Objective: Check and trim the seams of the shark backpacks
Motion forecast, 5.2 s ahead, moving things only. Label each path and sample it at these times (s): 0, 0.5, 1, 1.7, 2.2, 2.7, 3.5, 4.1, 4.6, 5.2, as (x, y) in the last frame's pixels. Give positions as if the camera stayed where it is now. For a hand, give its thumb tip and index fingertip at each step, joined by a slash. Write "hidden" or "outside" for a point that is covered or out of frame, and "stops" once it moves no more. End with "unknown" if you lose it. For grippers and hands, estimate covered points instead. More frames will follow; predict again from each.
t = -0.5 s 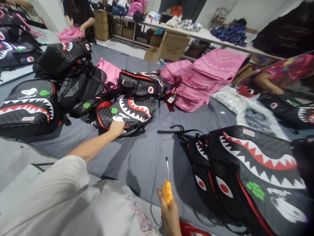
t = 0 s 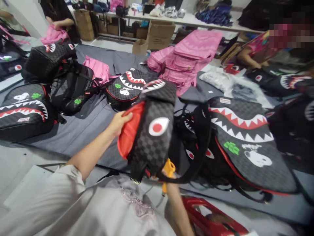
orange air blow gun: (168, 170) (165, 176) (141, 161) (124, 123) (121, 121) (118, 119) (143, 127) (139, 162) (123, 170) (116, 169)
black checkered shark backpack: (151, 131) (126, 142) (122, 140) (107, 135) (110, 131) (107, 133) (109, 133) (103, 131) (104, 130) (104, 128)
left hand: (132, 115)/(134, 116) (103, 149)/(101, 149) (123, 162)/(108, 147) (88, 142)/(91, 140) (88, 140)/(95, 143) (104, 142)/(101, 134) (112, 143)/(114, 141) (120, 154)/(122, 141) (71, 149)/(78, 144) (90, 138)/(90, 145)
right hand: (160, 169)/(156, 172) (159, 179)/(159, 175) (139, 163)/(140, 162) (122, 128)/(124, 129) unknown

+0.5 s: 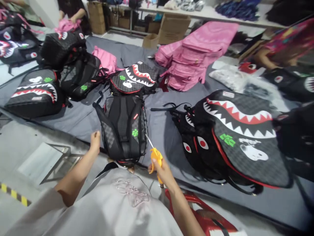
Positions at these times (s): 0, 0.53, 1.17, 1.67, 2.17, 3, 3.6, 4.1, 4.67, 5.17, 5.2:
orange air blow gun: (156, 158) (136, 143) (124, 109) (122, 107) (119, 105) (141, 113) (134, 144) (120, 152) (113, 151) (123, 144) (123, 145)
black checkered shark backpack: (125, 128) (122, 126) (108, 120) (111, 118) (108, 119) (110, 119) (105, 114) (105, 113) stops
left hand: (103, 131)/(101, 131) (120, 145)/(108, 130) (90, 123)/(94, 123) (91, 124)/(97, 127) (105, 126)/(102, 119) (112, 127)/(114, 126) (117, 135)/(121, 125) (75, 126)/(82, 122) (93, 121)/(92, 126) (89, 122)/(90, 127) (89, 122)/(91, 126)
right hand: (150, 159)/(151, 158) (133, 143)/(135, 145) (121, 112)/(124, 115) unknown

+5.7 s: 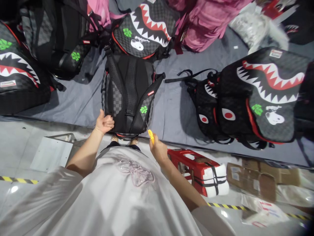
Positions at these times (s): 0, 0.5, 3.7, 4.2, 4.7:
orange air blow gun: (151, 136) (149, 161) (152, 149) hidden hidden
black checkered shark backpack: (128, 94) (130, 95) (173, 117) (162, 110) (151, 112)
left hand: (101, 109)/(109, 116) (106, 109)/(114, 116) (189, 103)/(173, 104) (162, 89)/(152, 98) (162, 87)/(153, 96)
right hand: (151, 140)/(154, 134) (146, 164)/(148, 156) (149, 142)/(150, 139) unknown

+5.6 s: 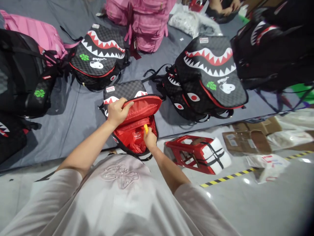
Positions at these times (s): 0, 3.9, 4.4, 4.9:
orange air blow gun: (146, 129) (167, 126) (163, 107) (152, 115)
black checkered shark backpack: (130, 117) (228, 61) stops
black checkered shark backpack: (98, 56) (102, 60) (96, 54) (119, 123)
left hand: (134, 102)/(128, 107) (112, 80)/(108, 77) (75, 50)/(77, 55) (98, 135)/(91, 134)
right hand: (143, 133)/(145, 131) (167, 125)/(158, 131) (160, 106)/(159, 111) (150, 115)/(151, 117)

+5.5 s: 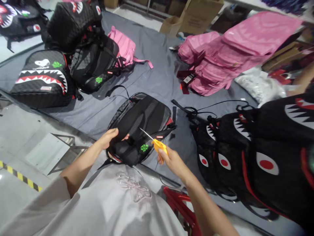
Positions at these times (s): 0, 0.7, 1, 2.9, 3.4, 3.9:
orange air blow gun: (159, 146) (145, 129) (176, 120) (151, 154) (154, 154) (152, 174)
black checkered shark backpack: (140, 128) (137, 128) (135, 127) (144, 117) stops
left hand: (120, 127)/(124, 131) (120, 123)/(123, 126) (142, 147)/(143, 135) (117, 121)/(123, 126) (118, 118)/(129, 125) (121, 117)/(132, 123)
right hand: (158, 147)/(155, 148) (144, 128)/(147, 132) (171, 122)/(178, 125) (149, 156)/(154, 159) (151, 154)/(156, 157) (150, 181)/(152, 183)

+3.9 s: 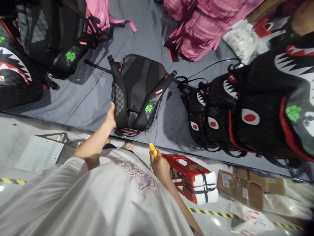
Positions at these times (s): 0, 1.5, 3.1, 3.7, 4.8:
orange air blow gun: (153, 150) (153, 151) hidden (149, 134) (170, 138)
black checkered shark backpack: (137, 94) (136, 90) (138, 102) (137, 101) (142, 101)
left hand: (112, 102)/(125, 106) (140, 139)/(141, 130) (142, 90)/(135, 100) (143, 86)/(135, 96) (149, 94)/(141, 101)
right hand: (153, 157)/(155, 158) (153, 152)/(151, 151) unknown

